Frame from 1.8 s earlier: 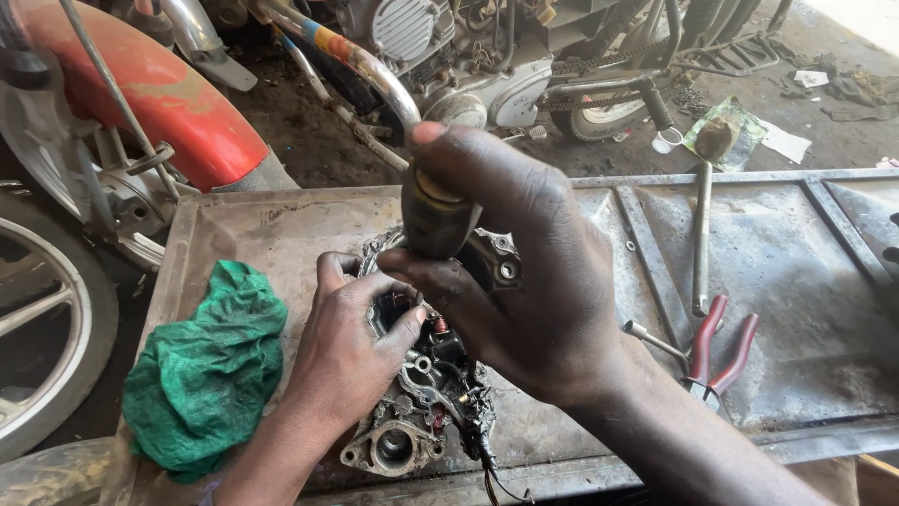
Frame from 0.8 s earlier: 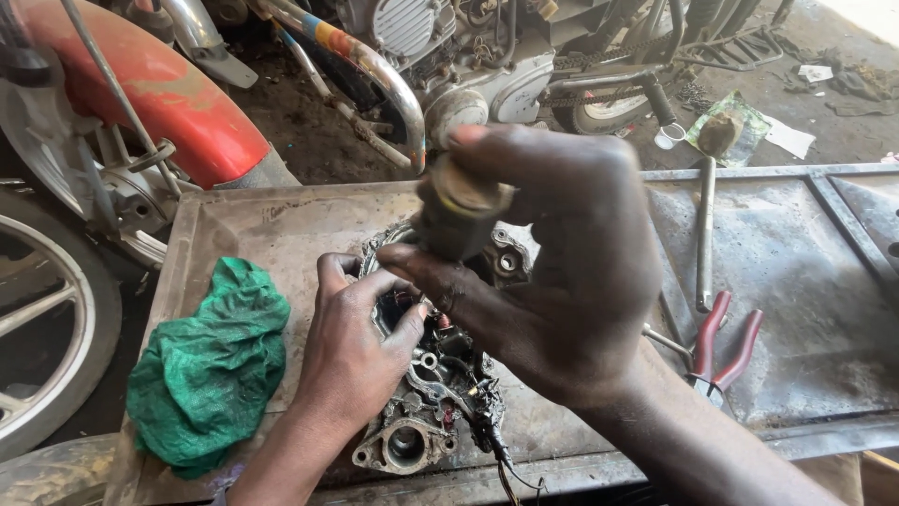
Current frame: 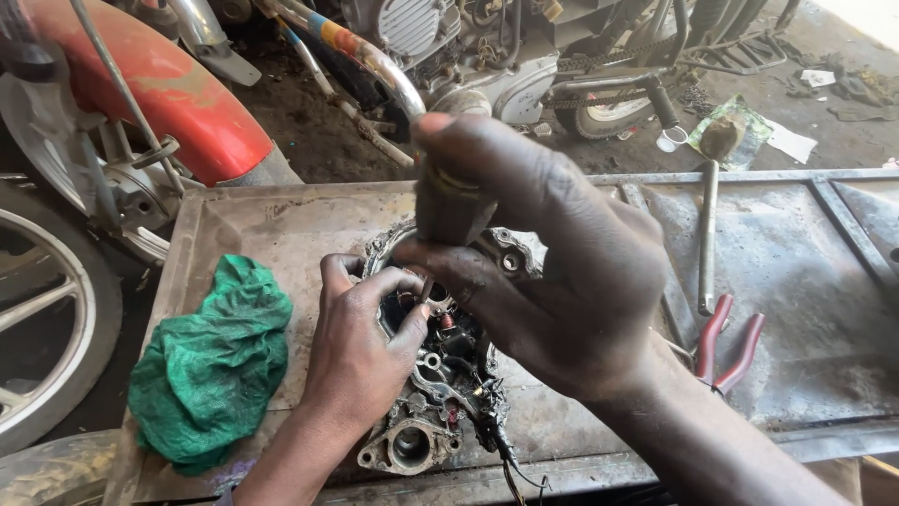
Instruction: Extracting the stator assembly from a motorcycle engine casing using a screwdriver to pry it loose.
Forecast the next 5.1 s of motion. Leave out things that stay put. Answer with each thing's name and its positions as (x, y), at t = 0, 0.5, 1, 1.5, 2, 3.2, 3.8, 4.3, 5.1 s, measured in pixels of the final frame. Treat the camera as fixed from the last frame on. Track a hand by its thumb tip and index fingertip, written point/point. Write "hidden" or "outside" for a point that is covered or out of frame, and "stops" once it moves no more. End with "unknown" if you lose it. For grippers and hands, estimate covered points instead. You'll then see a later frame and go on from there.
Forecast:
screwdriver with dark handle: (451, 214) (464, 210) (477, 209) (437, 232) (484, 207) (482, 177) (475, 176) (474, 182) (454, 211)
right hand: (405, 255)/(448, 121) (460, 250)/(451, 120) (398, 234)/(504, 127) (418, 269)/(430, 154) (406, 257)/(536, 121) (441, 215)/(494, 91) (447, 222)/(474, 86) (419, 235)/(496, 96) (409, 254)/(431, 127)

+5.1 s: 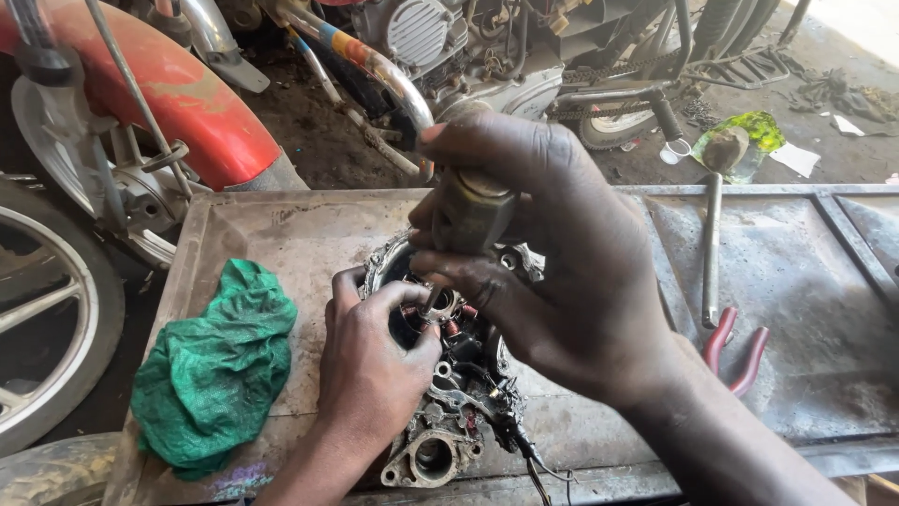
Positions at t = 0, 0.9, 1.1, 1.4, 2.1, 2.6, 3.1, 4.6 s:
screwdriver with dark handle: (466, 222) (450, 227) (453, 240) (495, 219) (523, 225) (470, 244) (491, 234) (485, 209)
right hand: (420, 263)/(446, 139) (458, 272)/(444, 146) (444, 289)/(448, 159) (435, 252)/(535, 140) (448, 245)/(544, 158) (501, 292)/(472, 171) (433, 276)/(457, 149) (451, 262)/(481, 130)

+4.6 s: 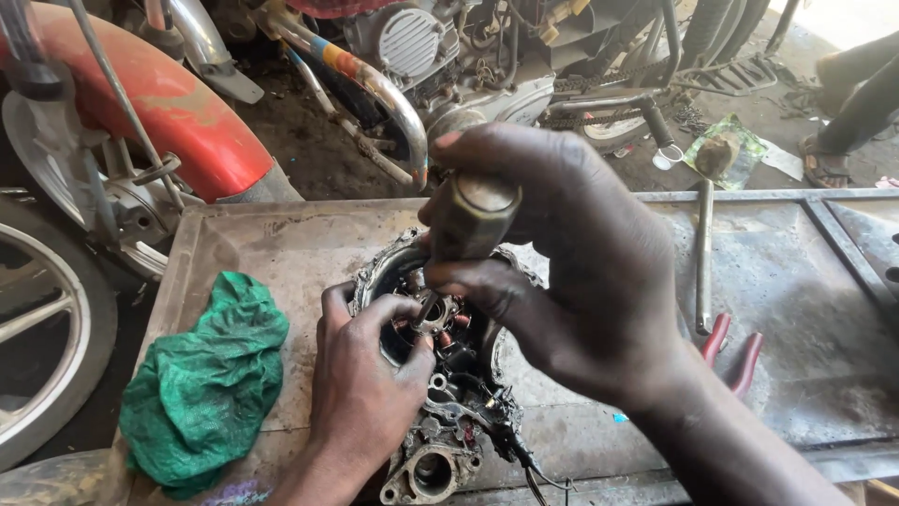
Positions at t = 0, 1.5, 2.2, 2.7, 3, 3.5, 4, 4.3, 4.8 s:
screwdriver with dark handle: (466, 225) (467, 253) (484, 230) (477, 242) (475, 227) (514, 223) (480, 223) (491, 227) (494, 231)
right hand: (434, 278)/(461, 147) (502, 293)/(468, 160) (431, 250)/(493, 152) (450, 291)/(457, 166) (434, 267)/(467, 152) (435, 267)/(541, 147) (441, 267)/(480, 156) (418, 264)/(515, 144) (500, 271)/(504, 164)

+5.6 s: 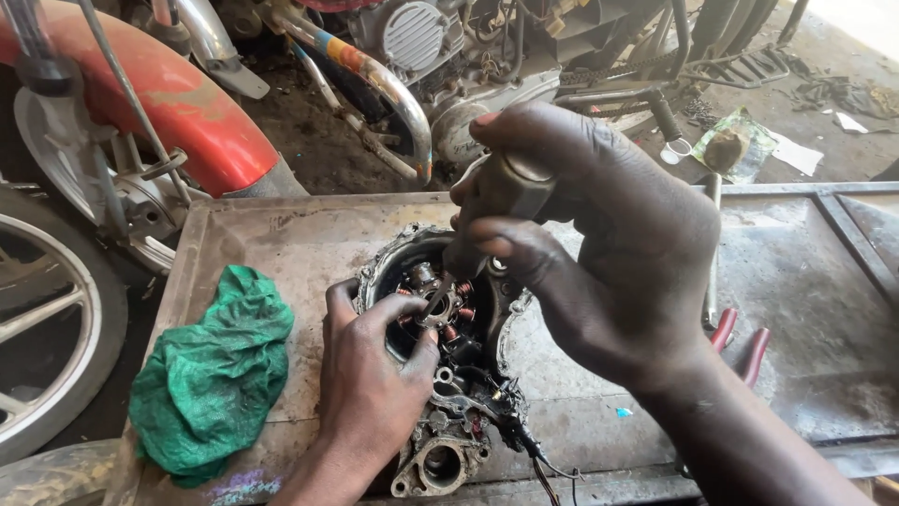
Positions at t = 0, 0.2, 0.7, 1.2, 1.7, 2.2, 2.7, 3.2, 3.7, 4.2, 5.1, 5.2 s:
screwdriver with dark handle: (497, 207) (521, 210) (489, 253) (497, 221) (486, 217) (497, 219) (469, 231) (486, 218) (481, 215) (531, 162) (567, 153) (571, 151)
left hand: (433, 334)/(426, 305) (432, 333)/(428, 305) (431, 332)/(427, 307) (430, 333)/(428, 306) (430, 333)/(425, 303) (432, 336)/(428, 305) (428, 337)/(426, 309) (428, 334)/(424, 308) (422, 333)/(424, 310) (433, 328)/(428, 260) (439, 326)/(443, 281) (439, 328)/(443, 281)
right hand: (482, 231)/(496, 125) (465, 216)/(531, 145) (460, 292)/(447, 175) (421, 255)/(468, 150) (442, 257)/(464, 153) (516, 253)/(493, 147) (482, 271)/(448, 158) (435, 250)/(488, 149) (433, 264)/(491, 97) (477, 206)/(490, 192) (501, 200)/(528, 181) (504, 199)/(526, 179)

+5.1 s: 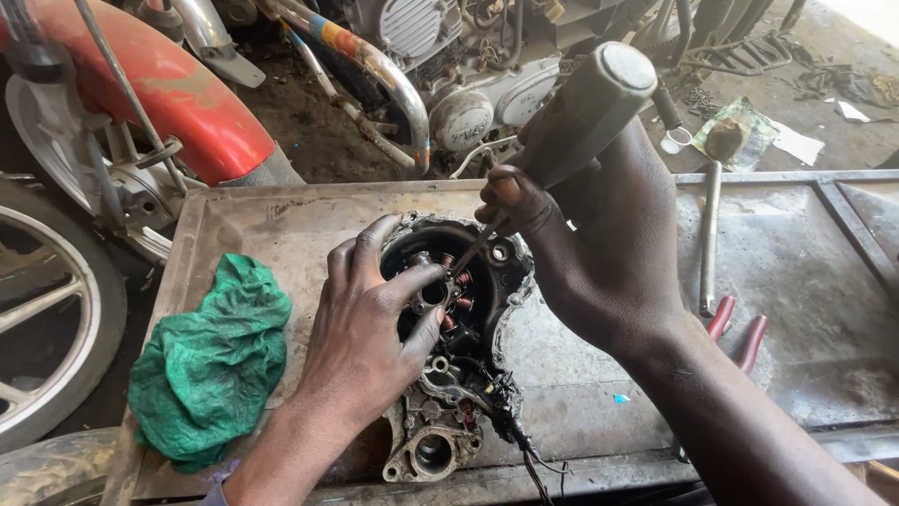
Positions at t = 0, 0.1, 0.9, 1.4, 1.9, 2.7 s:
screwdriver with dark handle: (565, 134) (569, 132) (535, 184) (578, 181) (568, 172) (530, 142)
left hand: (437, 314)/(441, 269) (437, 316)/(441, 269) (442, 319)/(441, 266) (426, 322)/(443, 262) (433, 323)/(440, 264) (439, 322)/(428, 285)
right hand: (498, 182)/(525, 164) (500, 181)/(524, 162) (435, 243)/(565, 88) (478, 189)/(600, 84) (481, 185)/(545, 99) (529, 177)/(542, 49)

